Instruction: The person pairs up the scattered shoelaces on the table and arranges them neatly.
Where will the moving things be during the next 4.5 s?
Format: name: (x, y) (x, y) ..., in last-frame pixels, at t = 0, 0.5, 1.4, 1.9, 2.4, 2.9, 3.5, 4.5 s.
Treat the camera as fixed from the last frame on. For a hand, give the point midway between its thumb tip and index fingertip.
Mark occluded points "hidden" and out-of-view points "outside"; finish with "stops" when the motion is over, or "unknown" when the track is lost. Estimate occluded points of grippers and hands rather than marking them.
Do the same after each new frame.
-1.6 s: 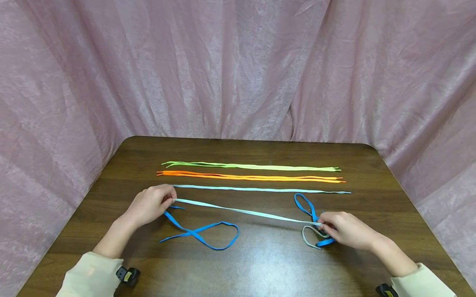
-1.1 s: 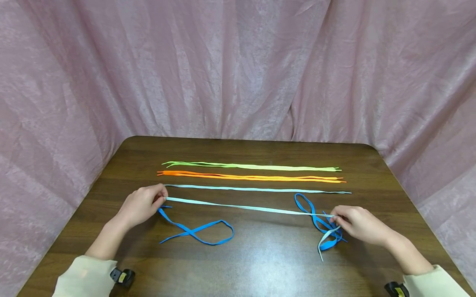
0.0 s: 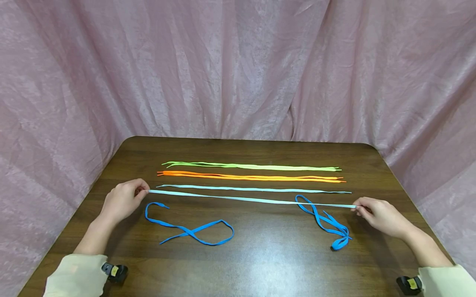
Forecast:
pale mint shoelace: (251, 200) (251, 198) (254, 190) stops
left hand: (146, 191) (146, 190) (155, 182) (158, 179) (159, 179) (161, 181) (162, 182) (173, 184)
right hand: (351, 209) (351, 205) (348, 194) (345, 188) (341, 188) (339, 188) (339, 189) (334, 197)

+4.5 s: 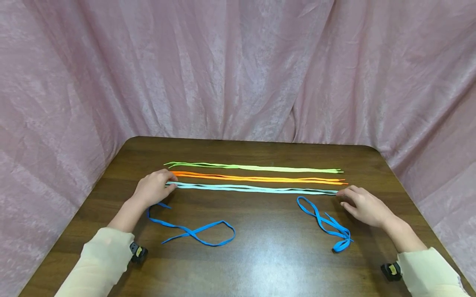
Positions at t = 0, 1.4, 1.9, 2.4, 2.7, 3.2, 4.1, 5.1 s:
blue shoelace: (327, 222) (327, 223) (327, 224) (329, 226) (332, 226) (337, 229) (336, 232) (333, 236)
left hand: (175, 184) (225, 197) (245, 201) (273, 210) (285, 212) (311, 221) (320, 232) (316, 232)
right hand: (336, 199) (335, 226) (336, 219) (345, 204) (355, 200) (361, 194) (354, 191) (351, 194)

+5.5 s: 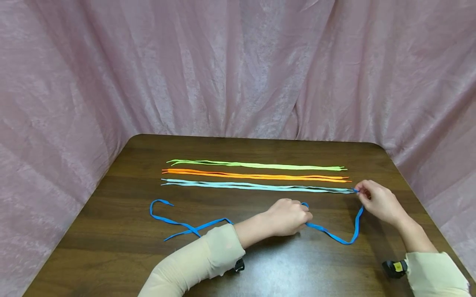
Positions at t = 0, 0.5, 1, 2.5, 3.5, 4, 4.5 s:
blue shoelace: (326, 233) (308, 225) (286, 224) (262, 198) (253, 198) stops
left hand: (300, 224) (260, 210) (229, 202) (175, 192) (161, 194) stops
right hand: (353, 193) (353, 195) (350, 194) (349, 199) (344, 201) stops

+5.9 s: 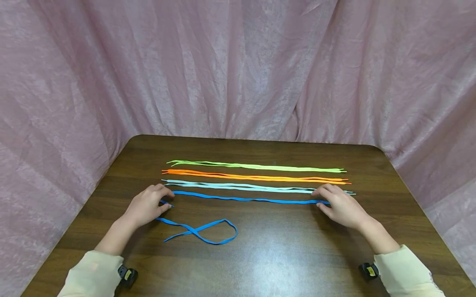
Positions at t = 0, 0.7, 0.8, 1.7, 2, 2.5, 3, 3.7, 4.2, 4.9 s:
blue shoelace: (196, 231) (196, 231) (197, 231) (196, 230) (196, 230) (196, 230) (196, 230) (202, 229) (213, 226) (233, 211)
left hand: (171, 202) (169, 205) (168, 206) (166, 197) (166, 197) (164, 199) (163, 201) (161, 201) (161, 203) (157, 205)
right hand: (312, 200) (290, 211) (288, 211) (260, 218) (249, 214) (228, 217) (221, 219) (226, 216) (244, 213) (277, 208)

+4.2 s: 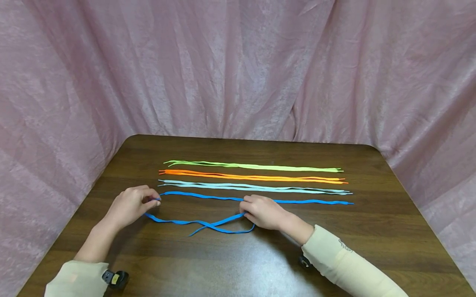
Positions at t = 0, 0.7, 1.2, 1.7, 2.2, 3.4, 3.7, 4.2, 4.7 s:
blue shoelace: (210, 226) (231, 211) (238, 207) (241, 206) (244, 205) (253, 203) stops
left hand: (158, 203) (154, 205) (152, 204) (150, 203) (148, 203) (158, 196) stops
right hand: (241, 213) (275, 207) (291, 206) (305, 203) (327, 202) (347, 205) (348, 206) (345, 207) (344, 207)

